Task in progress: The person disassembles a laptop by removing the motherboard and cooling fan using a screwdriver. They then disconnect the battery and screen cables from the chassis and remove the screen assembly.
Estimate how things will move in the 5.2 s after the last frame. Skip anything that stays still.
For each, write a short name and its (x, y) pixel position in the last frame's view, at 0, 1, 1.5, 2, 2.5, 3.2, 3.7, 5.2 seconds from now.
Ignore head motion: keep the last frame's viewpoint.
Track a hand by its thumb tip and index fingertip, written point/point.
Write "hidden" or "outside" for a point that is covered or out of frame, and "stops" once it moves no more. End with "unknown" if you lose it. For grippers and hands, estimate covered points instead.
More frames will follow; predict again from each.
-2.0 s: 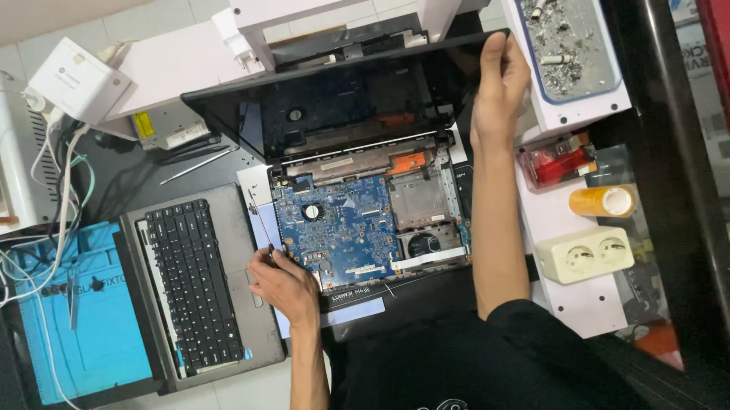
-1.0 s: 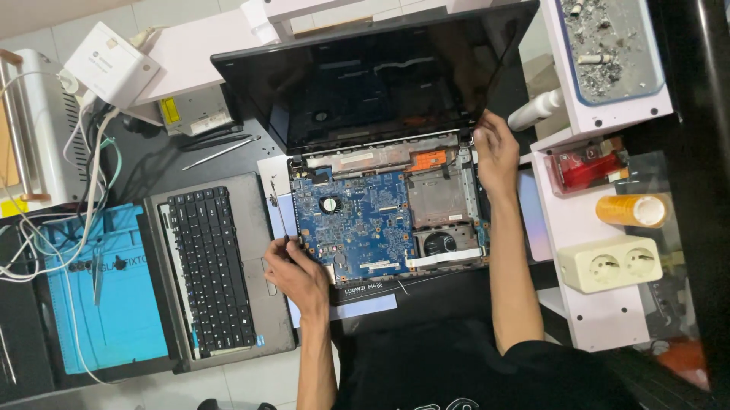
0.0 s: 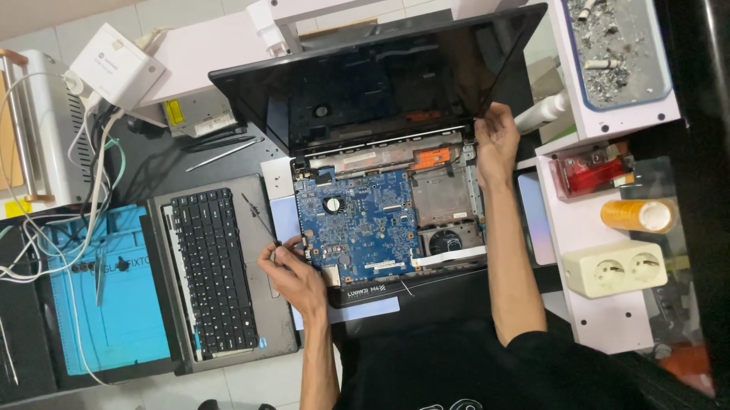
open black laptop chassis with screen: (382, 137) (380, 118) (376, 119) (380, 120) stops
blue motherboard with cooling fan: (357, 225) (355, 207) stops
black-handled screwdriver: (263, 224) (264, 207) (271, 208) (295, 211) (294, 210) (279, 196) (268, 183) (290, 162)
left hand: (281, 247)/(279, 244) (279, 227)/(276, 224) (283, 227)/(280, 224) (298, 226)/(292, 223) (298, 225)/(294, 224) (269, 217)/(269, 204) (255, 191)/(253, 186) (260, 161)/(268, 162)
right hand: (475, 122)/(485, 105) (475, 103)/(483, 84) (473, 104)/(479, 81) (407, 254)/(410, 232) (415, 256)/(423, 246) (400, 259)/(405, 248) (348, 243)/(336, 189) (329, 164)/(325, 153)

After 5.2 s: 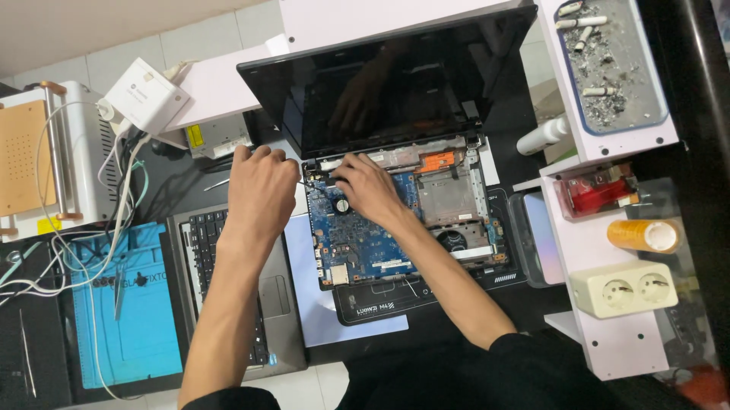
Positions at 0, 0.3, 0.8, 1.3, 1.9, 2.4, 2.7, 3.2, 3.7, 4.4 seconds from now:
black-handled screwdriver: (303, 182) (302, 183) (302, 184) (303, 183) (302, 185) (296, 187) (292, 189) (263, 201) (208, 261) (247, 283)
left hand: (276, 181)/(284, 182) (275, 180)/(286, 162) (275, 186)/(289, 162) (292, 178)/(283, 168) (276, 184)/(286, 158) (287, 189)/(278, 177) (269, 194)/(273, 183) (253, 206)/(239, 203) (183, 281)/(177, 280) (252, 309)/(270, 314)
right hand: (340, 185)/(336, 175) (339, 179)/(341, 176) (340, 175)/(342, 171) (339, 178)/(339, 168) (335, 208)/(332, 191) (331, 201)/(324, 188) (325, 199)/(322, 188) (314, 196)/(312, 190) (299, 178)/(293, 182) (418, 215)/(429, 185)

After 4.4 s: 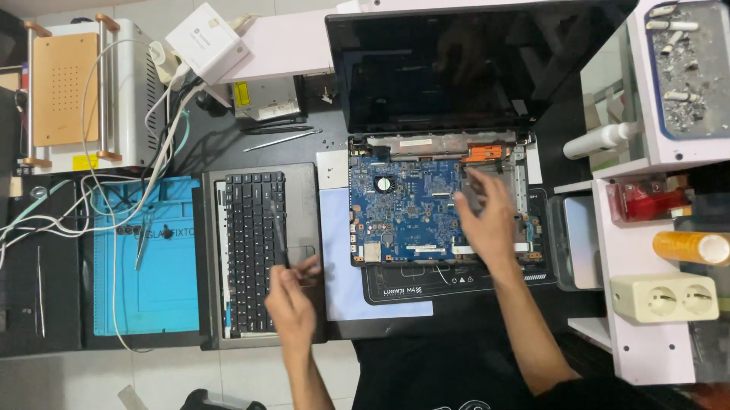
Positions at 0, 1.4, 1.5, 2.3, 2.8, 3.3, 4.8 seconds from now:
black-handled screwdriver: (282, 241) (330, 230) (331, 229) (335, 229) (338, 229) (338, 229) (421, 198)
left hand: (286, 267)/(301, 275) (333, 257)/(338, 263) (334, 257)/(339, 265) (336, 258)/(340, 262) (338, 257)/(340, 258) (337, 257)/(340, 249) (408, 213)/(419, 204)
right hand: (457, 197)/(471, 170) (455, 189)/(457, 182) (456, 184)/(456, 182) (456, 180)/(455, 179) (454, 183)/(454, 182) (454, 183)/(453, 186) (446, 185)/(449, 185)

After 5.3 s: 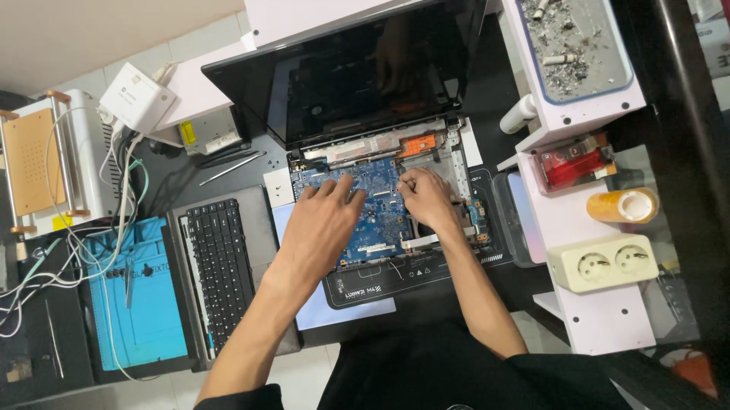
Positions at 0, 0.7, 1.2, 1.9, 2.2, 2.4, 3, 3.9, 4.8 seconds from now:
black-handled screwdriver: (360, 207) (377, 205) (376, 209) (364, 216) (356, 220) (353, 222) (278, 251) (243, 285) (287, 257)
left hand: (339, 219)/(351, 197) (356, 211)/(354, 202) (358, 210)/(362, 195) (344, 226)/(350, 204) (337, 229)/(342, 211) (333, 231)/(338, 215) (262, 265)/(262, 267) (244, 309)/(254, 312) (289, 278)/(301, 271)
right hand: (400, 185)/(403, 184) (384, 220)/(383, 205) (381, 220)/(380, 206) (382, 220)/(379, 210) (380, 219)/(379, 209) (380, 218)/(378, 210) (365, 213)/(367, 208) (294, 179)/(294, 176) (403, 190)/(409, 172)

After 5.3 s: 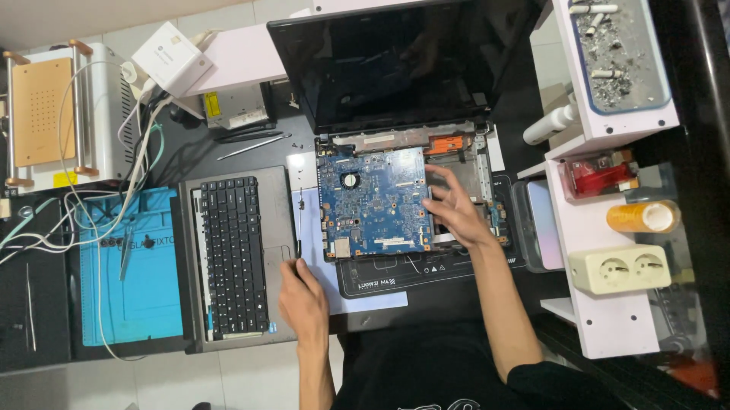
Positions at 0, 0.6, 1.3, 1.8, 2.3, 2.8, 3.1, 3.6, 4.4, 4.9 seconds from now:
blue motherboard with cooling fan: (374, 204) (373, 204) (377, 207) (380, 201) (383, 217) (381, 217) (377, 219) (406, 234) (405, 213) (407, 210)
black-handled screwdriver: (299, 237) (312, 237) (314, 233) (322, 214) stops
left hand: (300, 263)/(299, 266) (317, 261)/(311, 271) (309, 253)/(311, 257) (317, 208)/(312, 201) (333, 227)/(327, 219) (337, 235)/(326, 220) (330, 240)/(317, 224) (357, 248)/(334, 236) (358, 244)/(352, 210) (350, 250)/(362, 216)
right hand: (423, 203)/(424, 169) (422, 217)/(417, 185) (427, 214)/(420, 184) (434, 212)/(426, 181) (443, 228)/(428, 187) (443, 225)/(430, 189) (445, 218)/(438, 204) (469, 233)/(474, 234) (476, 224)/(456, 214) (475, 212)/(457, 204)

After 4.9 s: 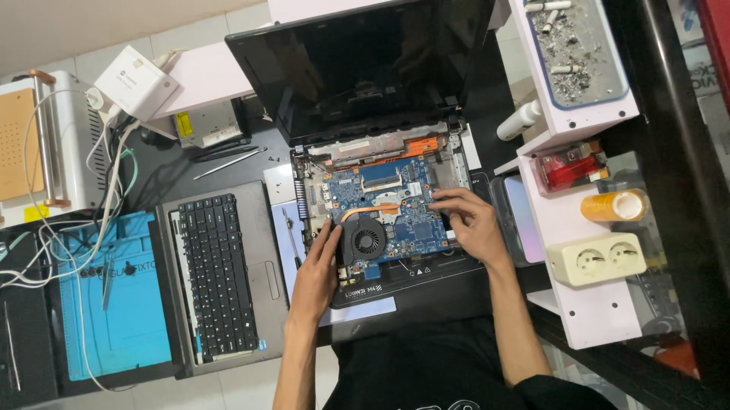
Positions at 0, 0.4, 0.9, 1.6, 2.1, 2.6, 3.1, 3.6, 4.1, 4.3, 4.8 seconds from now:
black-handled screwdriver: (293, 243) (293, 243) (292, 242) (399, 192) (428, 177) (449, 173) hidden hidden hidden hidden hidden
left hand: (331, 261)/(339, 227) (327, 261)/(334, 232) (294, 256)/(286, 264) (360, 208)/(350, 208) (365, 197)/(377, 187) (377, 193)/(386, 185) (406, 179)/(401, 182) (397, 184)/(403, 165) (416, 178)/(415, 180) stops
right hand: (452, 213)/(432, 207) (437, 215)/(430, 205) (401, 220)/(401, 196) (404, 206)/(405, 187) (402, 204)/(404, 188) (403, 203)/(405, 187) stops

